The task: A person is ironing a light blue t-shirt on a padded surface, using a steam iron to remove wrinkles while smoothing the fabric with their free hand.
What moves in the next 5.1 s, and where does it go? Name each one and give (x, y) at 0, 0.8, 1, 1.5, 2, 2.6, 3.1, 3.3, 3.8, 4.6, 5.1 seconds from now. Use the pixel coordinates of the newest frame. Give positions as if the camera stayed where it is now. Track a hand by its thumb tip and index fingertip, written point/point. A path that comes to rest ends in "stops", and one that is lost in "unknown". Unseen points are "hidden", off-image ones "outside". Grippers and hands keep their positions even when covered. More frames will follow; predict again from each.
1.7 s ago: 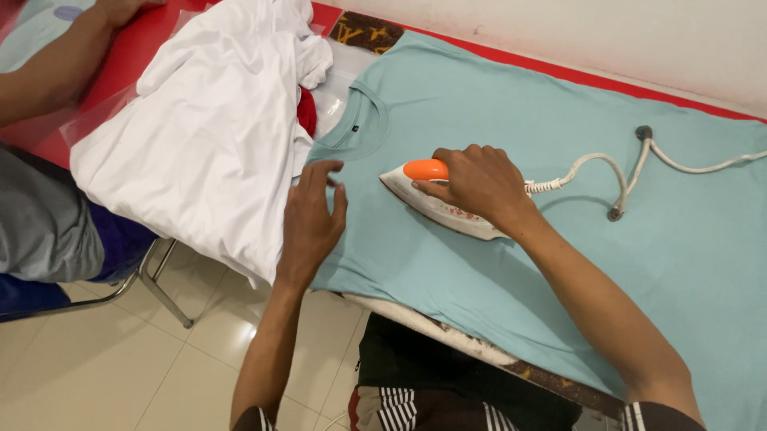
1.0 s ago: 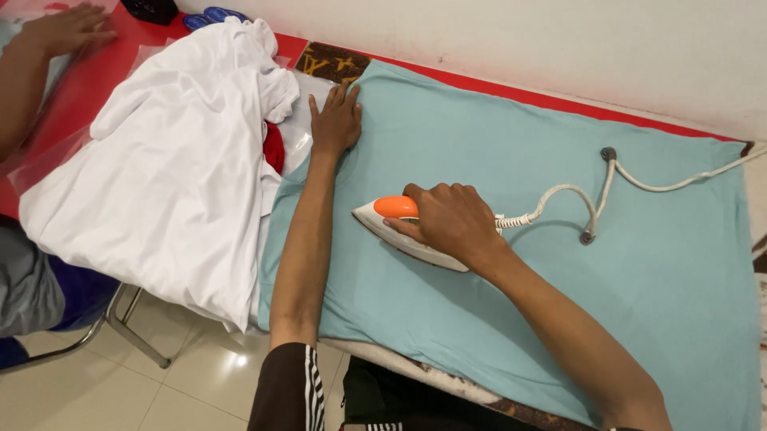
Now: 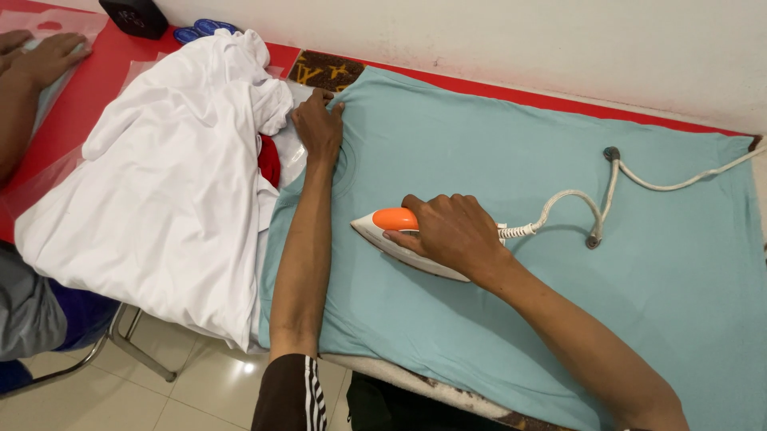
left hand: (340, 105)/(331, 98) (336, 106)/(330, 98) (335, 106)/(330, 98) (331, 101)/(331, 98) (326, 119)/(315, 123) (345, 103)/(343, 106) stops

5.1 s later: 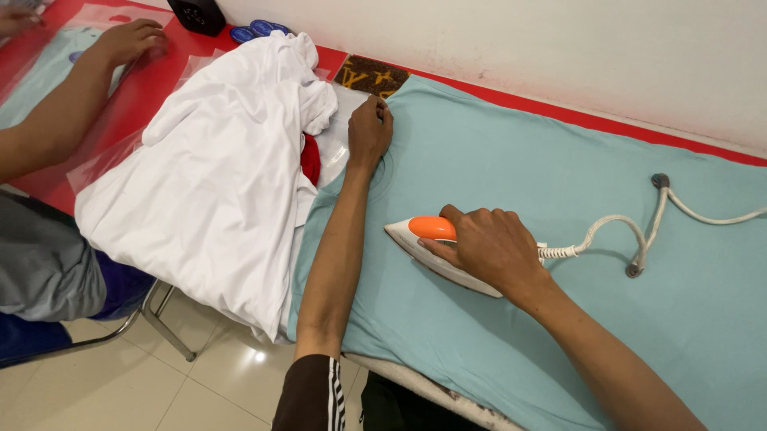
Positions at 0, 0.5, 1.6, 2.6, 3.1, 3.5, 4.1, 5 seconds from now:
white steam iron with orange handle: (451, 254) (465, 239) (577, 162) outside (657, 196) (580, 160) (765, 211) (733, 321)
left hand: (386, 109)/(385, 110) (433, 126)/(433, 111) stops
right hand: (426, 246)/(450, 229) (437, 224)/(465, 210) (559, 124)/(589, 122) outside (627, 163)/(648, 158) (562, 119)/(587, 114) (752, 160)/outside (707, 320)/(762, 319)

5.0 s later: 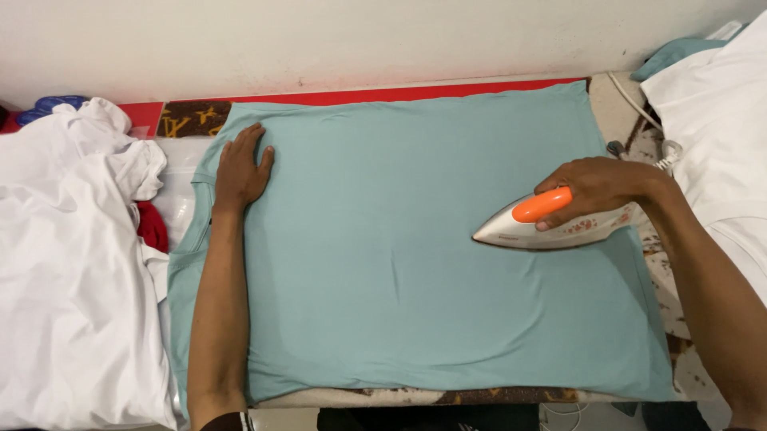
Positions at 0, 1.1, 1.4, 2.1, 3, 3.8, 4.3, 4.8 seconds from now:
white steam iron with orange handle: (554, 221) (423, 199) (405, 251) (363, 138) (460, 127) (589, 146) (573, 194) (503, 154)
right hand: (537, 229)/(570, 211) (389, 197)/(408, 190) (383, 263)/(389, 248) (322, 115)/(350, 93) (428, 94)/(464, 105) (562, 125)/(603, 132) (552, 198)/(585, 184) (472, 136)/(519, 134)

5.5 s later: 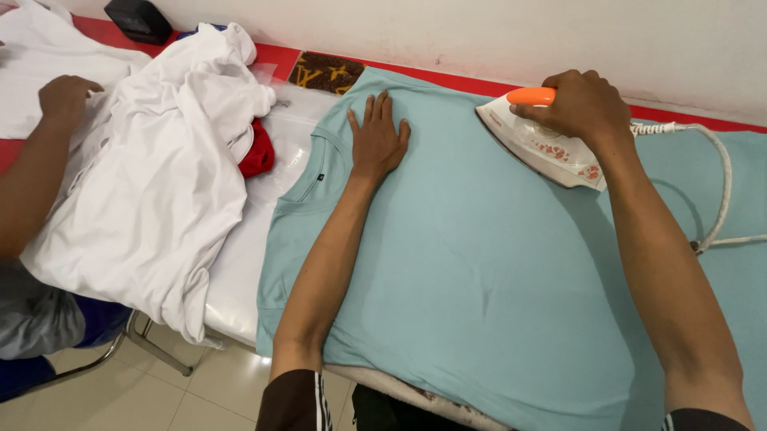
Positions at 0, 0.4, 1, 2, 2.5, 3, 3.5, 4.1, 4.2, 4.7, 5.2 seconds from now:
white steam iron with orange handle: (544, 138) (543, 138) (545, 139) (544, 139) (544, 139) (540, 135) (541, 134) (644, 160) (680, 169) outside (707, 370)
right hand: (513, 109)/(550, 120) (513, 109)/(551, 118) (513, 108)/(550, 118) (515, 109)/(556, 120) (515, 109)/(559, 121) (515, 96)/(550, 97) (515, 95)/(549, 84) (621, 116)/(661, 138) (660, 122)/(690, 145) (736, 193)/outside (695, 400)/(684, 348)

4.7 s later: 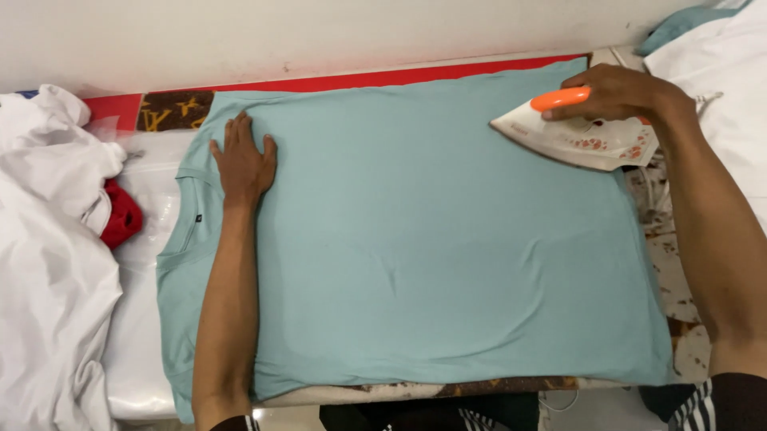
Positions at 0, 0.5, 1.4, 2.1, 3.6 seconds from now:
white steam iron with orange handle: (575, 129) (569, 268) (584, 306) (539, 295) (382, 256)
right hand: (544, 117)/(595, 110) (565, 297)/(553, 257) (562, 313)/(569, 291) (509, 273)/(538, 273) (346, 253)/(370, 234)

